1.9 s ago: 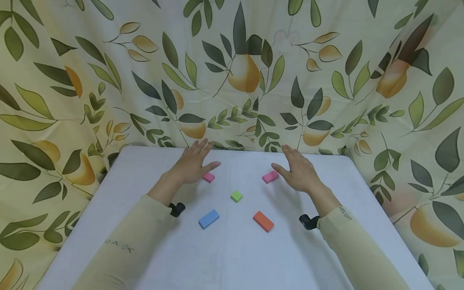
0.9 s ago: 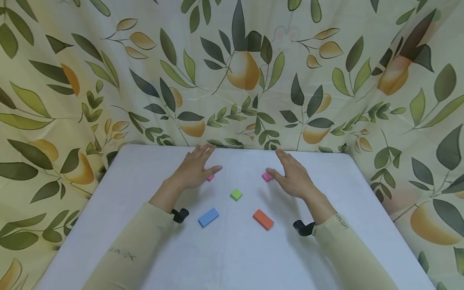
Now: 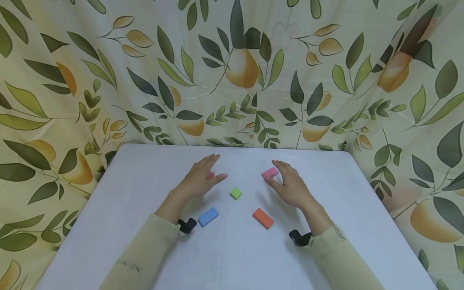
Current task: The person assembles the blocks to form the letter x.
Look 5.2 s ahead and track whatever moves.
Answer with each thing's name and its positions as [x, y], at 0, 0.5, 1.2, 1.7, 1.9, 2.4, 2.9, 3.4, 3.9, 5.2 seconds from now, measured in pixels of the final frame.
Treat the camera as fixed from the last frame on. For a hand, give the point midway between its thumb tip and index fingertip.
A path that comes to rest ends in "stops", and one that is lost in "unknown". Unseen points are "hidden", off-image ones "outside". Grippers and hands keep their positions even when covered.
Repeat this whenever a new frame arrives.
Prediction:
left hand: [231, 164] [235, 172] [239, 181] [243, 189] stops
right hand: [277, 170] [274, 176] [274, 185] [271, 193] [270, 198] [268, 206] [268, 213] [268, 215] [267, 212] [266, 211]

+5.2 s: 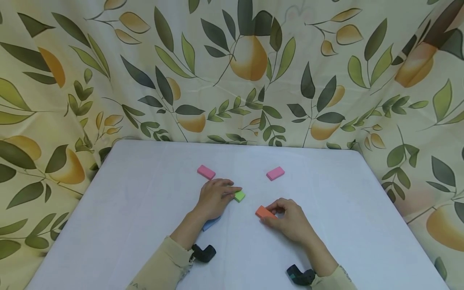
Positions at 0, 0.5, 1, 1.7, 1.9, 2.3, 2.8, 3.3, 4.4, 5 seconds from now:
orange rectangular block: [266, 214] [265, 214] [264, 212] [262, 211] [261, 210] [260, 210] [259, 209] [258, 208] [254, 206] [253, 205]
right hand: [272, 215] [271, 213] [270, 212] [267, 211] [267, 211] [266, 210] [265, 209] [263, 208] [260, 206] [258, 205]

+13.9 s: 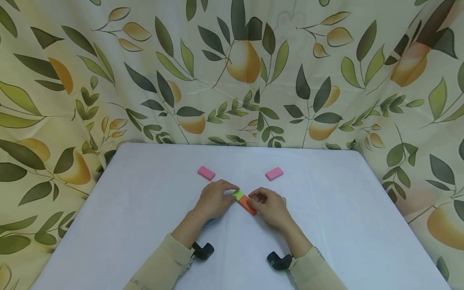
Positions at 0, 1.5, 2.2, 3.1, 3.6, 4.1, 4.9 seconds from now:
left hand: [246, 193] [228, 196] [223, 200] [222, 202] stops

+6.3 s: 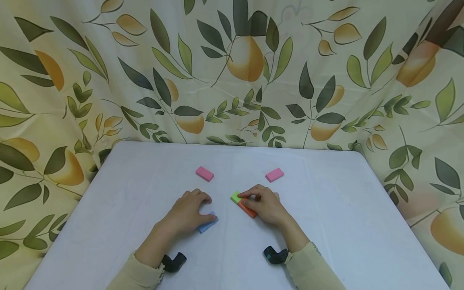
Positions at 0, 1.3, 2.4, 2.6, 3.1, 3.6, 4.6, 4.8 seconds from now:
blue rectangular block: [207, 224] [209, 219] [211, 218] [211, 217] [214, 216] stops
left hand: [222, 210] [220, 222] [222, 220] [222, 219] [224, 219] [225, 218] stops

